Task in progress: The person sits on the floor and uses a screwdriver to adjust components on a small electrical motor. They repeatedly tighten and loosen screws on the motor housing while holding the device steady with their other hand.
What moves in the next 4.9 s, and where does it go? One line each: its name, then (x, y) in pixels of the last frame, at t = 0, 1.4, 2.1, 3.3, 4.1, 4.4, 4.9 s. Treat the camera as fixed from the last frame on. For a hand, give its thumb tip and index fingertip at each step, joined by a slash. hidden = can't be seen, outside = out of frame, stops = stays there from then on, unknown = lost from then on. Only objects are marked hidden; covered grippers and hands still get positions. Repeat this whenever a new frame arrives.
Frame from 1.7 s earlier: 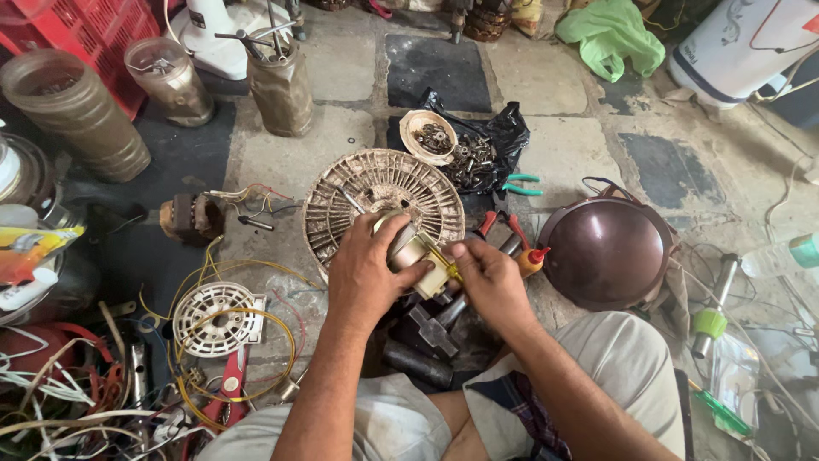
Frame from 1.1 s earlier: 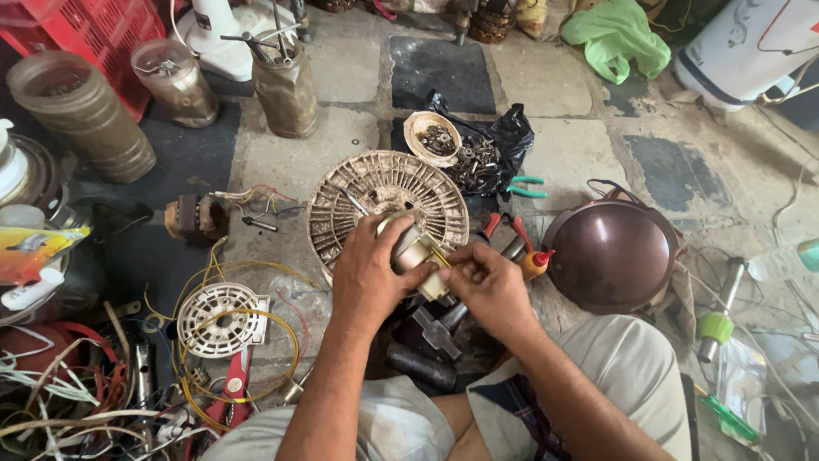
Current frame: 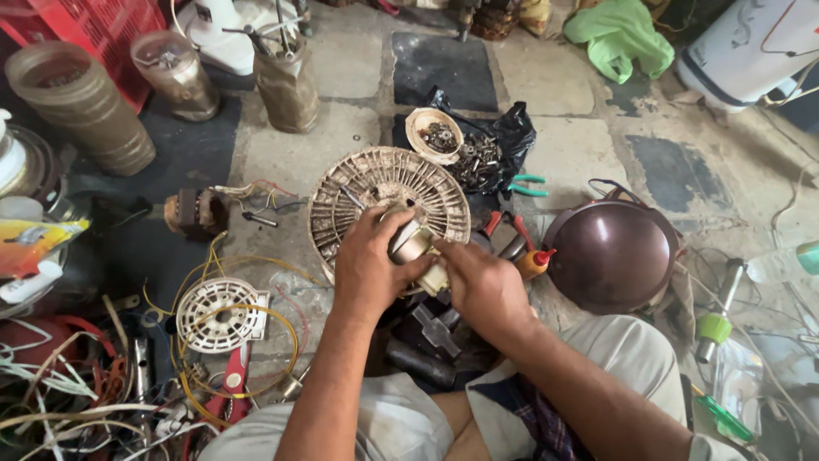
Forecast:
small metal fan motor with cream gearbox: (411, 246) (414, 249) (427, 243) (451, 246) (463, 243) stops
small yellow screwdriver: (436, 252) (464, 275) (468, 260) (466, 296) (485, 305) (481, 303) (493, 258)
left hand: (438, 259)/(412, 209) (368, 191)/(368, 201) (329, 280)/(327, 271) (448, 312)/(444, 304) (453, 298)/(448, 306) (459, 304)/(447, 311) (444, 236)/(437, 232)
right hand: (445, 262)/(440, 243) (440, 290)/(453, 242) (471, 244)/(454, 259) (461, 310)/(461, 325) (465, 311)/(466, 306) (462, 309)/(464, 306) (472, 255)/(471, 254)

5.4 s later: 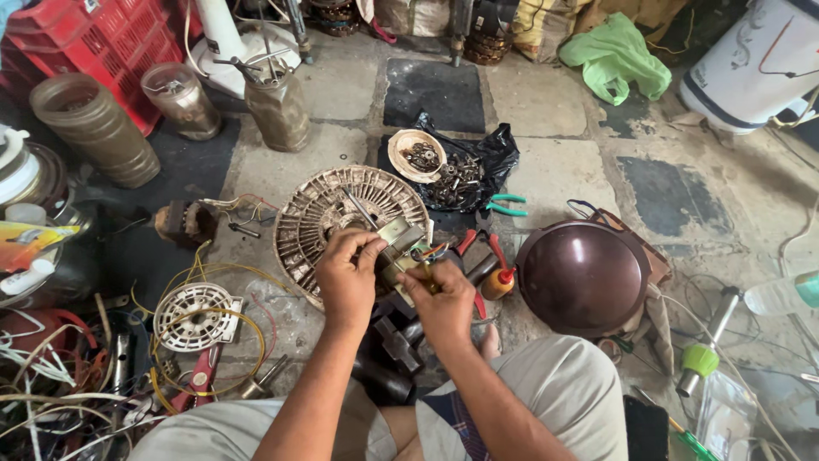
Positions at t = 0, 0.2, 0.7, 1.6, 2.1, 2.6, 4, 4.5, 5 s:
small metal fan motor with cream gearbox: (401, 252) (392, 246) (388, 247) (381, 245) (381, 242) (378, 249) (378, 251) (371, 261) (381, 259)
small yellow screwdriver: (429, 274) (418, 263) (415, 260) (416, 261) (417, 253) (409, 277) (399, 265) (394, 278) (397, 270)
left hand: (382, 241)/(373, 238) (373, 240)/(364, 243) (374, 247)/(370, 246) (367, 259)/(362, 244) (363, 251)/(361, 230) (358, 240)/(358, 223) (360, 249)/(359, 235) (356, 258)/(353, 241) (365, 262)/(365, 238)
right hand: (402, 275)/(415, 275) (396, 269)/(403, 258) (389, 269)/(402, 256) (392, 269)/(401, 257) (395, 256)/(407, 246) (399, 282)/(401, 260) (402, 259)/(414, 247) (387, 291)/(397, 267) (402, 269)/(410, 258)

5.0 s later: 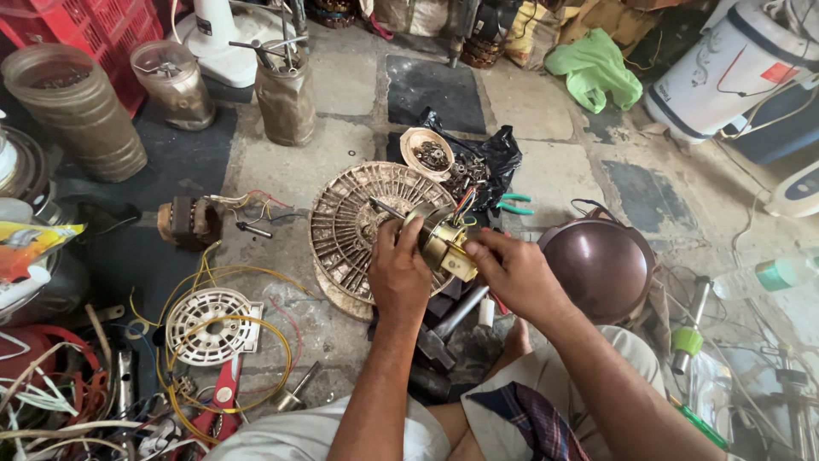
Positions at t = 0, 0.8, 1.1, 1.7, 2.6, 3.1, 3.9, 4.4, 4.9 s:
small yellow screwdriver: (459, 250) (458, 248) (463, 252) (465, 252) (468, 253) (464, 252) (458, 248) (468, 247) (478, 253)
left hand: (415, 243)/(418, 219) (412, 246)/(416, 219) (412, 244)/(415, 219) (412, 244)/(415, 222) (465, 269)/(417, 220) (466, 265)/(426, 217) (458, 258)/(426, 218) (451, 259)/(427, 212) (398, 229)/(400, 201)
right hand: (467, 248)/(470, 238) (463, 254)/(470, 244) (456, 265)/(471, 243) (454, 261)/(470, 243) (460, 260)/(473, 242) (470, 250)/(476, 241) (476, 270)/(462, 249) (479, 261)/(464, 242) (469, 268)/(474, 239)

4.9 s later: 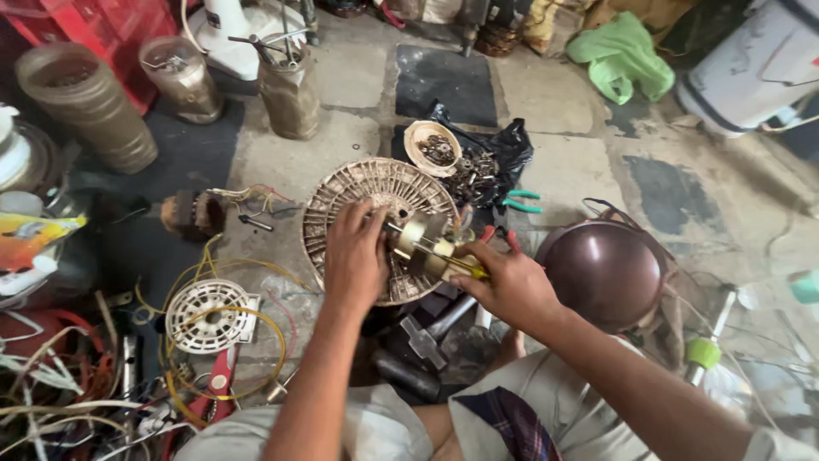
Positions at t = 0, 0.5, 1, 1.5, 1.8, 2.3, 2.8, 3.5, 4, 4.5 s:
small metal fan motor with cream gearbox: (424, 246) (436, 245) (439, 243) (441, 239) (441, 241) (443, 243) (435, 247) (385, 230) (393, 238) (396, 237)
small yellow screwdriver: (463, 266) (487, 265) (485, 258) (489, 257) (486, 259) (489, 258) (481, 262) (440, 238) (475, 339) (461, 360)
left hand: (385, 237)/(387, 207) (370, 229)/(357, 231) (352, 224)/(362, 212) (357, 199)/(355, 212) (370, 214)/(372, 205) (378, 214)/(384, 203) (371, 214)/(368, 216) (313, 200)/(321, 200) (327, 206)/(335, 195) (328, 194)/(333, 199)
right hand: (453, 282)/(460, 251) (471, 278)/(473, 253) (465, 272)/(479, 229) (465, 270)/(478, 233) (461, 270)/(480, 233) (460, 275)/(482, 241) (450, 282)/(474, 236) (406, 259)/(421, 233) (468, 343)/(472, 334) (450, 375)/(448, 346)

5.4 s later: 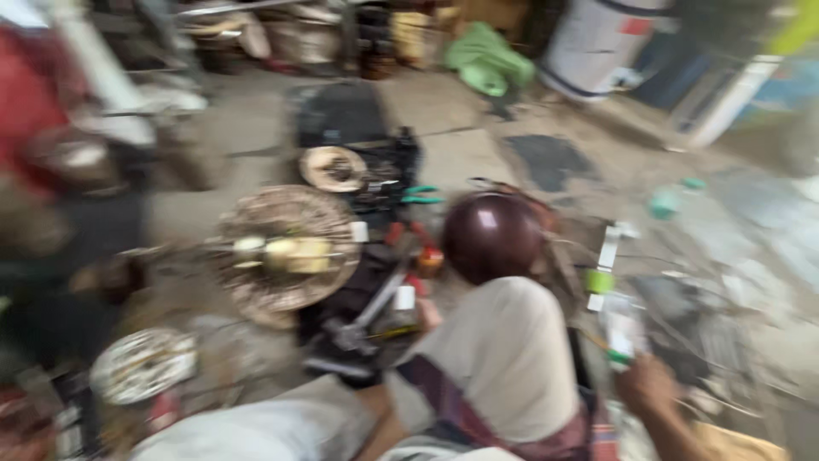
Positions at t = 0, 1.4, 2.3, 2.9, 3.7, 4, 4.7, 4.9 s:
small metal fan motor with cream gearbox: (284, 252) (270, 255) (261, 257) (266, 257) (270, 260) stops
green-handled screwdriver: (614, 355) (335, 290) (324, 285) (325, 282) (328, 285) (322, 290) (321, 296) (320, 301)
left hand: (142, 354)/(136, 341) (248, 288)/(236, 226) (250, 294)/(227, 230) (235, 290)/(234, 228) (207, 250)/(215, 250) (201, 254)/(213, 249) stops
right hand: (621, 375)/(625, 371) (346, 301)/(344, 284) (339, 287)/(338, 286) (337, 293)/(334, 276) (336, 296)/(333, 278) (332, 292)/(332, 284) (325, 296)/(334, 316) (320, 311)/(328, 294)

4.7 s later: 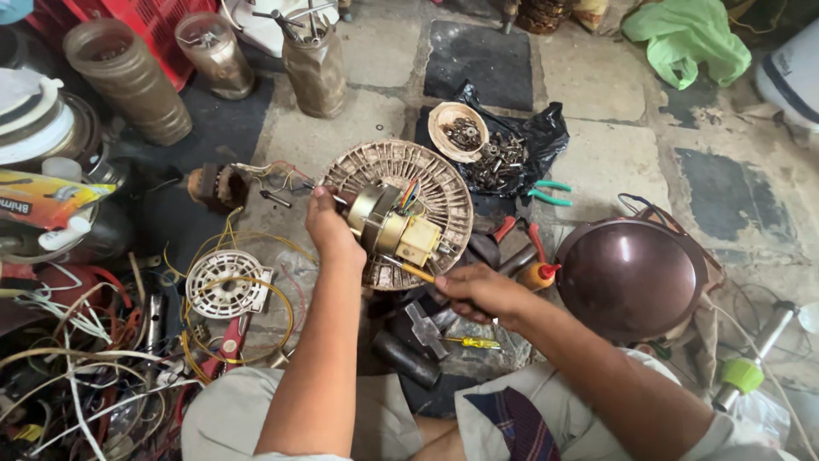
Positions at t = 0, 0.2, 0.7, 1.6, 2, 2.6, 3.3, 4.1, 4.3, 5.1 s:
small metal fan motor with cream gearbox: (385, 223) (385, 226) (382, 226) (371, 234) (376, 243) (385, 236) (382, 234) stops
green-handled screwdriver: (430, 278) (431, 288) (432, 293) (444, 254) (448, 266) (442, 310) (423, 303) (434, 289) (437, 288) (433, 296)
left hand: (319, 189)/(335, 188) (319, 191)/(335, 192) (317, 186)/(335, 189) (320, 190)/(330, 195) (375, 199)/(370, 195) (350, 243)/(346, 237) (350, 233)/(344, 242) (348, 239)/(347, 246) (351, 237)/(346, 247) (324, 198)/(334, 196)
right hand: (435, 280)/(437, 303) (430, 300)/(440, 281) (435, 278)/(431, 311) (457, 270)/(454, 250) (457, 285)/(454, 260) (444, 328)/(447, 303) (435, 308)/(433, 322) (435, 304)/(443, 286) (437, 302)/(455, 284) (434, 313)/(454, 294)

